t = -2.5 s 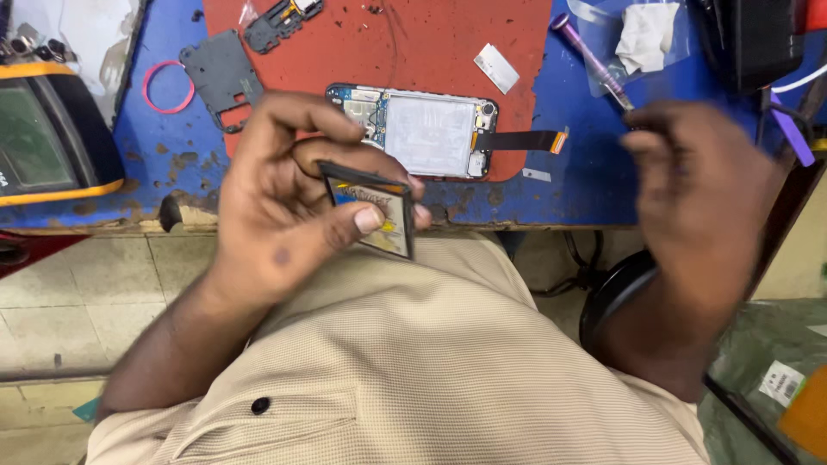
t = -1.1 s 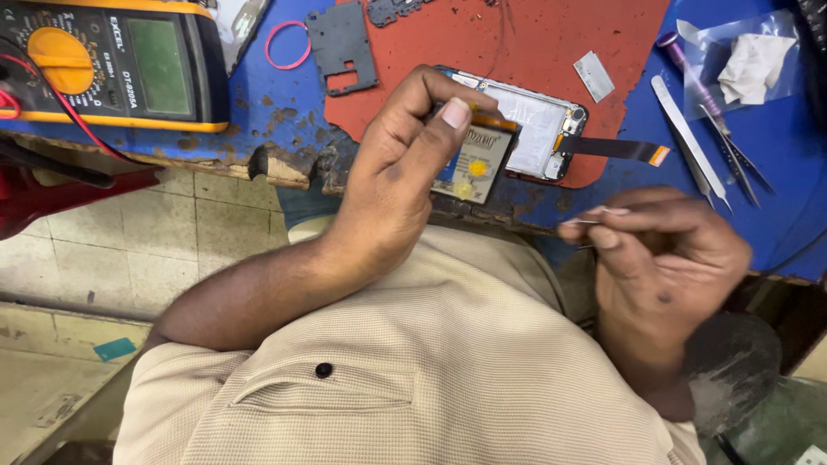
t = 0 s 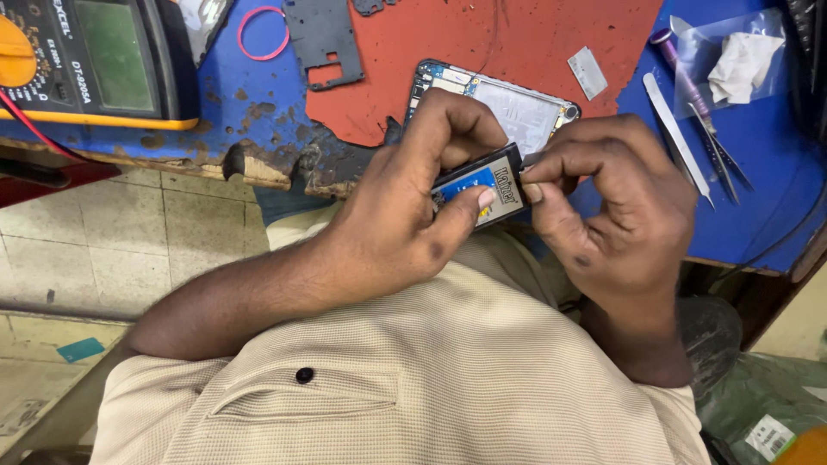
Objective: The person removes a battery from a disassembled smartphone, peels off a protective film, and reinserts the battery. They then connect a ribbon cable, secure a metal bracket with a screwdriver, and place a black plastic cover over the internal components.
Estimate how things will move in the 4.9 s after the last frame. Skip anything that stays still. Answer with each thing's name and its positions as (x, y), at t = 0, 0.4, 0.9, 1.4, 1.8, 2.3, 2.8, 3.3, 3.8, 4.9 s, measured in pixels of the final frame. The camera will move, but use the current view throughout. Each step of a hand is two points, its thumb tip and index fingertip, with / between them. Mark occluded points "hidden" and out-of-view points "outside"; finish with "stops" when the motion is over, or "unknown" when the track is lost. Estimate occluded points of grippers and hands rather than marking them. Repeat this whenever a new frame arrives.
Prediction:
phone battery with blue and white label: (481, 191) (480, 189) (498, 181) (512, 221) (527, 220) (543, 220) (549, 230) (522, 213) (516, 209) (497, 197)
small thin metal blade: (527, 168) hidden hidden hidden hidden hidden (646, 154) stops
left hand: (479, 190)/(481, 139) (486, 182)/(500, 159) (491, 167)/(503, 155) (495, 208)/(538, 183) (482, 192)/(531, 175) (470, 200)/(530, 188) (482, 230)/(518, 201) (475, 197)/(484, 179) (474, 194)/(482, 172) (467, 171)/(474, 151)
right hand: (533, 175)/(543, 163) (536, 168)/(544, 155) (538, 171)/(543, 152) (545, 185)/(536, 179) (544, 176)/(533, 159) (550, 167)/(531, 181) (533, 175)/(514, 182) (522, 179)/(514, 168) (520, 168)/(508, 166) (519, 165)/(510, 169)

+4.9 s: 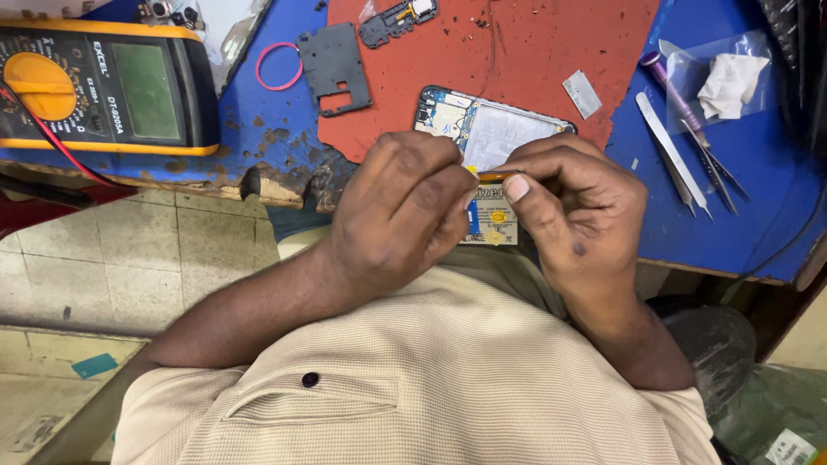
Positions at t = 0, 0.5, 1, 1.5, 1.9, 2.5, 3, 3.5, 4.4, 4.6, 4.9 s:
phone battery with blue and white label: (491, 209) (492, 209) (480, 206) (477, 206) (483, 202) (477, 195) (478, 199) (489, 197) (511, 197) stops
small piece of yellow film: (470, 171) hidden hidden hidden (476, 176) (477, 189) (473, 186) (488, 182) (501, 180) (499, 180) (504, 187)
left hand: (463, 186)/(467, 168) (457, 195)/(471, 176) (471, 184)/(453, 177) (458, 186)/(446, 181) (458, 191)/(440, 173) (464, 189)/(447, 178) (455, 186)/(439, 175) (436, 182)/(419, 171) (491, 202)/(490, 161) (490, 196)/(489, 168) (486, 196)/(493, 171)
right hand: (511, 179)/(503, 183) (502, 181)/(498, 187) (492, 190)/(492, 188) (491, 188)/(495, 187) (508, 184)/(511, 184) (491, 189)/(505, 181) (499, 191)/(510, 184) (521, 185)/(525, 182) (536, 181)/(534, 177) (534, 181)/(531, 175) (532, 175)/(530, 169)

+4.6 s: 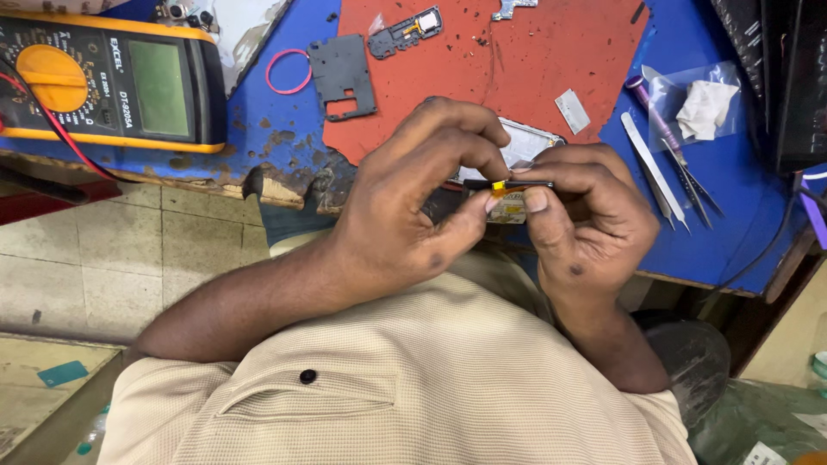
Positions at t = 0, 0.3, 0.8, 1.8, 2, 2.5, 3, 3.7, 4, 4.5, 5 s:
phone battery with blue and white label: (508, 201) (508, 201) (504, 203) (496, 229) (498, 234) (487, 218) (484, 217) (505, 236) (509, 221) (670, 191) (714, 210)
small piece of yellow film: (499, 187) (503, 193) (496, 187) hidden hidden hidden hidden (436, 128) stops
left hand: (489, 202)/(490, 175) (486, 202)/(494, 178) (479, 203)/(477, 185) (474, 209)/(473, 196) (474, 195)/(488, 191) (475, 196)/(469, 208) (466, 195)/(467, 177) (476, 210)/(472, 203) (388, 200)/(387, 185) (279, 119)/(253, 131) (297, 121)/(276, 106)
right hand: (531, 190)/(527, 184) (528, 184)/(526, 179) (525, 184)/(520, 181) (514, 196)/(512, 203) (510, 198)/(509, 201) (500, 195)/(506, 194) (496, 185)/(502, 188) (512, 190)/(513, 200) (533, 180)/(528, 183) (696, 147)/(681, 162) (763, 179)/(741, 167)

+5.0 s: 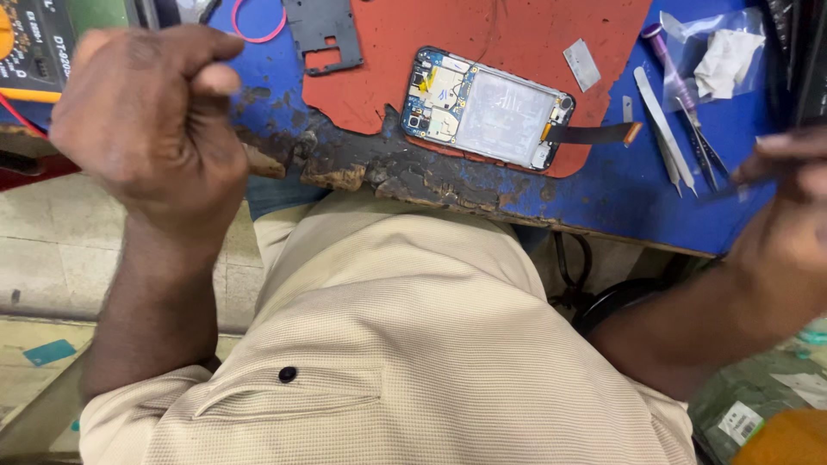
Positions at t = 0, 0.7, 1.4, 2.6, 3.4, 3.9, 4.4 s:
phone battery with blue and white label: (739, 187) (489, 144) (504, 125) (506, 122) (508, 118) (508, 118) (499, 116)
left hand: (258, 77)/(232, 57) (456, 165)/(452, 155) (449, 158)/(449, 115) (456, 173)/(466, 157) (431, 206)/(439, 198) (425, 178)/(431, 162) (421, 157)/(438, 130)
right hand: (798, 152)/(775, 138) (469, 183)/(492, 131) (501, 175)/(509, 116) (504, 171)/(508, 140) (687, 132)/(699, 126) (678, 156)/(704, 144) (509, 144)/(487, 115)

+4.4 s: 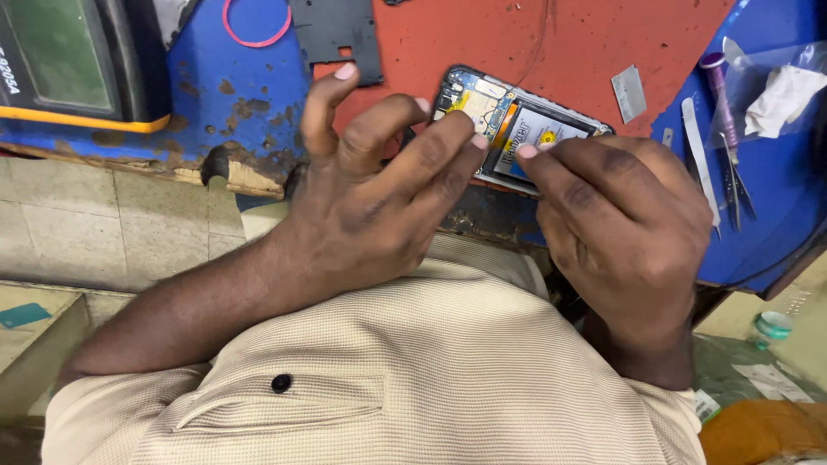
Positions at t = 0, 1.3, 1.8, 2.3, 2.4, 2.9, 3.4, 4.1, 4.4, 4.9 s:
left hand: (442, 174)/(463, 145) (438, 176)/(459, 157) (427, 177)/(460, 158) (450, 172)/(469, 150) (450, 166)/(465, 144) (461, 171)/(472, 144) (479, 159)/(475, 139) (469, 165)/(469, 146) stops
right hand: (544, 171)/(528, 144) (563, 153)/(580, 155) (743, 42)/(755, 35) outside/(815, 155) (782, 192)/(772, 181) (529, 190)/(522, 169) (533, 161)/(527, 130) (515, 177)/(499, 135) (509, 182)/(492, 134) (519, 178)/(502, 135)

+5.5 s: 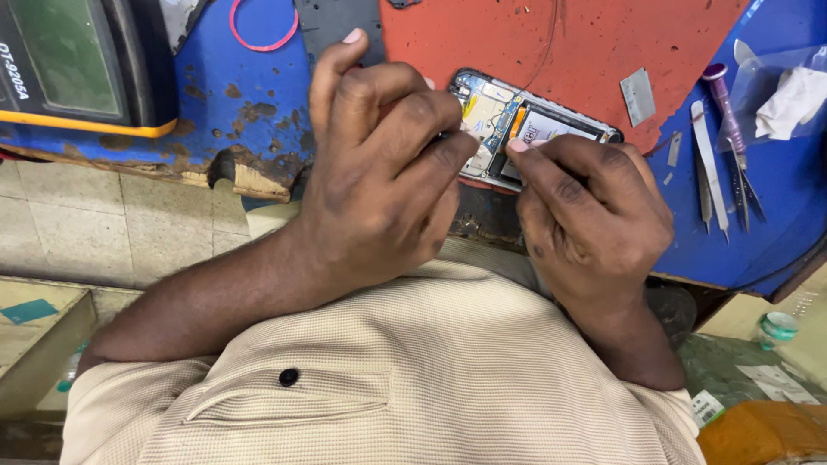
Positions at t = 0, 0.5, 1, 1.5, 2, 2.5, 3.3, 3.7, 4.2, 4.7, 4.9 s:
phone battery with blue and white label: (552, 151) (547, 138) (547, 132) (545, 133) (546, 136) stops
left hand: (440, 167)/(460, 142) (442, 185)/(456, 166) (439, 184)/(450, 174) (438, 186)/(442, 181) (445, 186)/(452, 180) (465, 178)/(470, 153) (470, 184)/(474, 151) (468, 185)/(470, 154) (476, 181)/(470, 153) (472, 183)/(474, 152) (473, 182)/(473, 159)
right hand: (531, 168)/(516, 141) (515, 179)/(499, 143) (519, 178)/(499, 138) (525, 179)/(499, 146) (527, 181)/(504, 144) (521, 185)/(505, 138) (525, 190)/(507, 136) (541, 192)/(519, 144) (542, 190)/(524, 140) (529, 177)/(513, 116) (535, 167)/(519, 118)

